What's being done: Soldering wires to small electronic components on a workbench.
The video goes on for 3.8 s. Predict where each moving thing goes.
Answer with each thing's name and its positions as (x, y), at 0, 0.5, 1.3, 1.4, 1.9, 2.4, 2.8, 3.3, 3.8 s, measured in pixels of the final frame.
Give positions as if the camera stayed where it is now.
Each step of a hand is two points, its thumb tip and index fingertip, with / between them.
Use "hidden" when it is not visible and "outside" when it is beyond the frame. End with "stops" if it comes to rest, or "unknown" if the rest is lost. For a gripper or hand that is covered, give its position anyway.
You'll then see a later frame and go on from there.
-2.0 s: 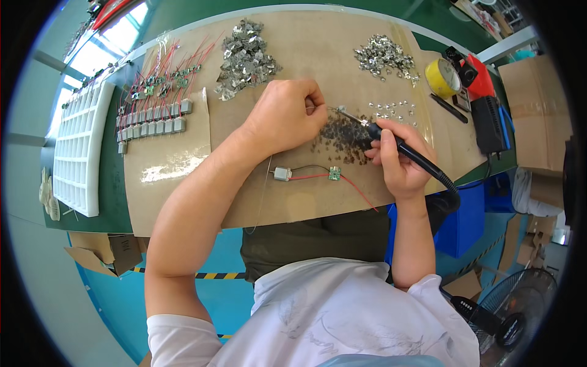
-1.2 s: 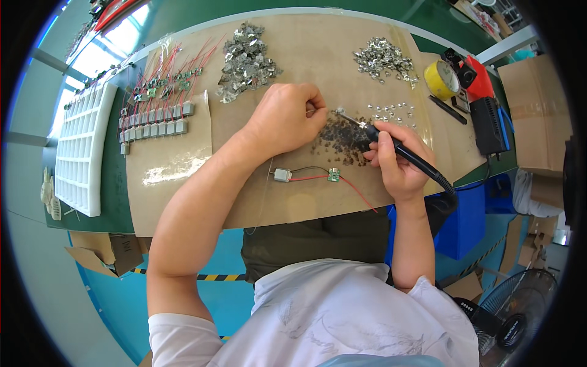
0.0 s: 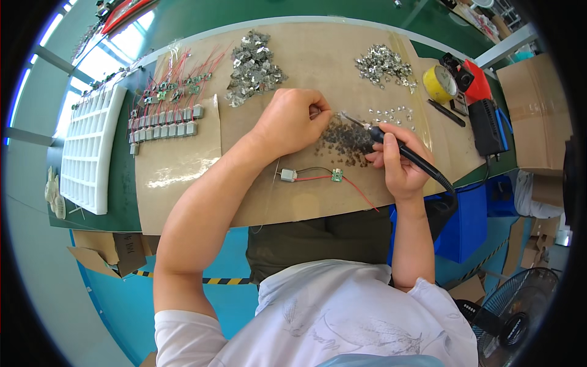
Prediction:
black soldering iron: (396, 145) (382, 167) (373, 146) (376, 144) (383, 141) (385, 147) stops
small motor with wires and green circuit board: (288, 175) (288, 175) (285, 172) (285, 172) (285, 169) (291, 159) (289, 160) (290, 160) hidden
left hand: (328, 115)/(323, 111) (323, 93)/(319, 94) (333, 149)/(338, 137) (334, 145)/(341, 134) (334, 129)/(330, 128) (328, 119)/(325, 110) stops
right hand: (383, 137)/(380, 127) (359, 176)/(364, 155) (349, 150)/(354, 126) (351, 144)/(357, 124) (357, 138)/(366, 121) (366, 141)/(372, 117) (382, 142)/(379, 126) stops

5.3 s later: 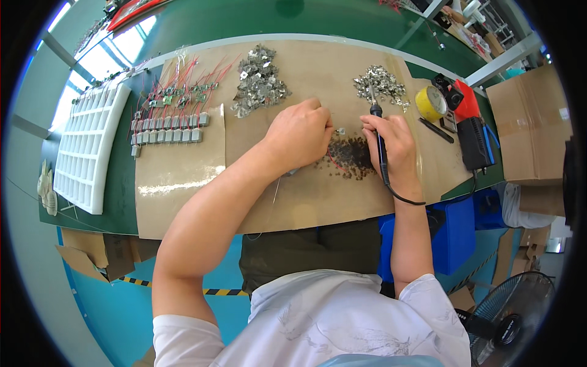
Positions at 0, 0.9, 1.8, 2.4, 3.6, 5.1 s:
black soldering iron: (379, 133) (372, 143) (403, 155) (400, 167) stops
thin solder wire: (277, 188) (272, 188) (275, 188) (281, 197) (288, 194) (291, 189)
small motor with wires and green circuit board: (292, 172) (290, 170) (290, 169) (340, 154) (339, 157) (337, 159)
left hand: (328, 130)/(323, 127) (326, 129)/(321, 125) (327, 113)/(320, 107) (335, 138)/(335, 133) stops
right hand: (369, 129)/(366, 117) (362, 140)/(359, 128) (387, 146)/(398, 128) (393, 156)/(390, 149) (386, 156)/(385, 151) (387, 156)/(386, 151)

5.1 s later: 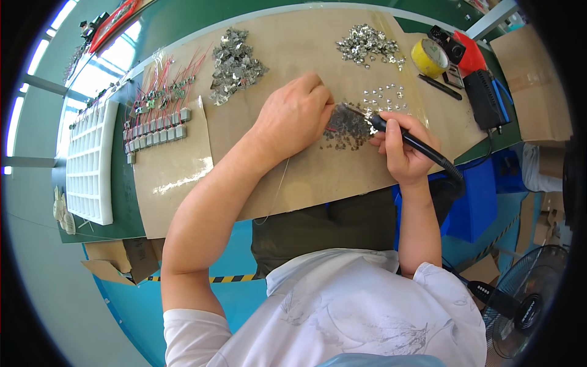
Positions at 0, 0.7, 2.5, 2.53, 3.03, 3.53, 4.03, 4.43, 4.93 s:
black soldering iron: (397, 133) (396, 128) (399, 128) (399, 128) (400, 128) (402, 130) (398, 128) (401, 129) (448, 103)
small motor with wires and green circuit board: (329, 131) (274, 148) hidden hidden hidden hidden hidden hidden hidden
left hand: (329, 107)/(325, 103) (311, 84)/(312, 82) (329, 108)/(328, 105) stops
right hand: (386, 121)/(383, 116) (386, 116)/(384, 112) (389, 118)/(384, 112) (389, 117)/(384, 111) (389, 117)/(385, 111) (390, 118)/(386, 112) (388, 118)/(384, 112) (391, 118)/(387, 111) (430, 86)/(433, 70)

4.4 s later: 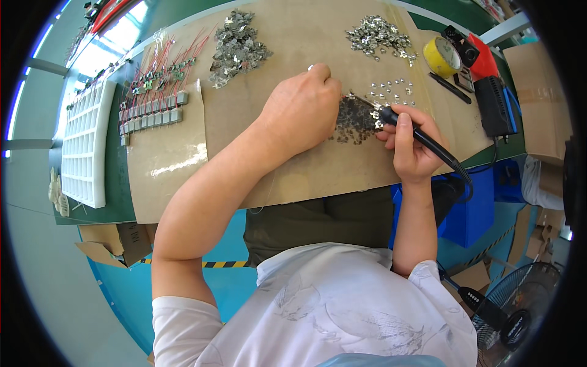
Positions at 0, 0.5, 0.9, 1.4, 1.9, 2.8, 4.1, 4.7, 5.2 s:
black soldering iron: (407, 128) (458, 106) (430, 63) (300, 27) (329, 24) (379, 51) (376, 53) (360, 68) (359, 70)
small motor with wires and green circuit board: hidden hidden hidden hidden hidden (278, 138) (221, 82) hidden hidden
square metal contact plate: (311, 68) (313, 69) (318, 69) (321, 70) (323, 70) (317, 70) hidden hidden hidden
square metal contact plate: hidden hidden hidden (272, 49) (300, 43) hidden hidden hidden hidden
left hand: (334, 100)/(330, 98) (335, 101)/(330, 99) (335, 106)/(333, 100) (339, 112)/(340, 98) (338, 116)/(339, 100) (317, 56)/(306, 64) (271, 37)/(253, 39) (131, 137)/(122, 143) (123, 134)/(124, 142)
right hand: (398, 115)/(394, 107) (440, 86)/(446, 70) (413, 51)/(404, 32) (284, 48)/(273, 29) (311, 41)/(299, 22) (360, 59)/(358, 37) (361, 64)/(357, 43) (350, 82)/(342, 64) (351, 83)/(341, 63)

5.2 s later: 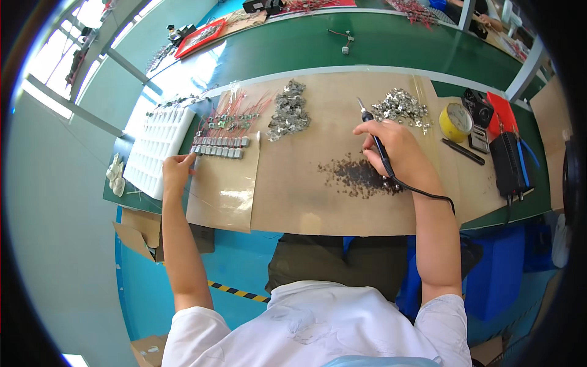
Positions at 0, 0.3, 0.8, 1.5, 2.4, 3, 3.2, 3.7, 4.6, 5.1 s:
black soldering iron: (376, 139) (377, 142) (380, 139) (375, 143) (388, 143) (408, 186) (404, 185) stops
small motor with wires and green circuit board: (193, 161) (178, 152) (263, 181) (308, 192) stops
left hand: (193, 154)/(191, 161) (175, 146)/(177, 151) (258, 186)/(263, 173) (332, 135)/(330, 109) (345, 142)/(339, 142) (347, 151)/(344, 148) stops
right hand: (370, 150)/(362, 134) (371, 151)/(363, 136) (371, 147)/(363, 130) (368, 155)/(358, 137) (375, 154)/(366, 130) (398, 177)/(398, 165) (395, 178)/(394, 169) (393, 176)/(392, 166) stops

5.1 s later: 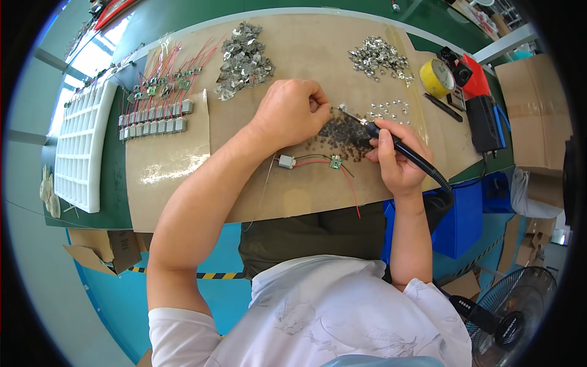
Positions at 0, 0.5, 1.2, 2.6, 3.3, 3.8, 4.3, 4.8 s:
black soldering iron: (393, 141) (393, 141) (394, 140) (376, 152) (369, 144) (400, 143) (391, 141) (392, 142)
small motor with wires and green circuit board: (286, 161) (286, 161) (286, 161) (280, 164) (282, 155) (284, 153) (285, 154) (340, 140)
left hand: (324, 107)/(319, 103) (326, 108)/(320, 103) (328, 106)/(322, 102) (333, 148)/(339, 134) (330, 116)/(325, 113) (322, 106)/(317, 101) stops

